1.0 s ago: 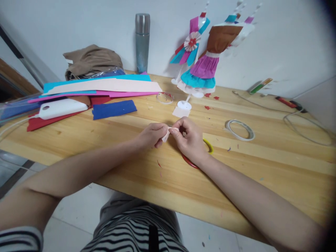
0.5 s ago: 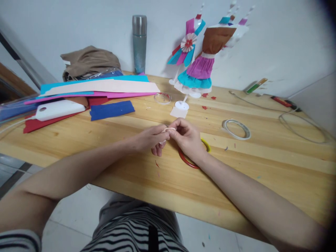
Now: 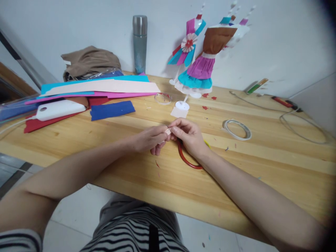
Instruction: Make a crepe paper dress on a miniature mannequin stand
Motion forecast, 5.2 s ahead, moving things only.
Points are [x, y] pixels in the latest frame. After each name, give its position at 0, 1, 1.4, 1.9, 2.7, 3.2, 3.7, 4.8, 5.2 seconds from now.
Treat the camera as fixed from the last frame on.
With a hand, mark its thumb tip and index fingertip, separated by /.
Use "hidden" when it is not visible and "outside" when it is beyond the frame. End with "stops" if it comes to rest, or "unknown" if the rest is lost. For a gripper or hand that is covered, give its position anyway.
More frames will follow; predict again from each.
small pale pink pleated crepe paper piece: [167, 132] [170, 138] [182, 102] [189, 102] [194, 109] [196, 106] [203, 97] [204, 97] [198, 99]
left hand: [171, 134]/[166, 140] [170, 140]/[163, 149] [178, 123]/[175, 116] [197, 108]/[193, 111] [183, 111]/[182, 116] [201, 103]/[196, 109] [205, 101]/[198, 106] [202, 107]/[196, 107] [195, 109]/[194, 111]
right hand: [171, 128]/[170, 130] [172, 138]/[174, 138] [197, 101]/[195, 112] [206, 100]/[199, 112] [194, 110]/[193, 105] [197, 107]/[197, 105] [198, 109]/[202, 106] [199, 108]/[201, 110] [197, 108]/[199, 112]

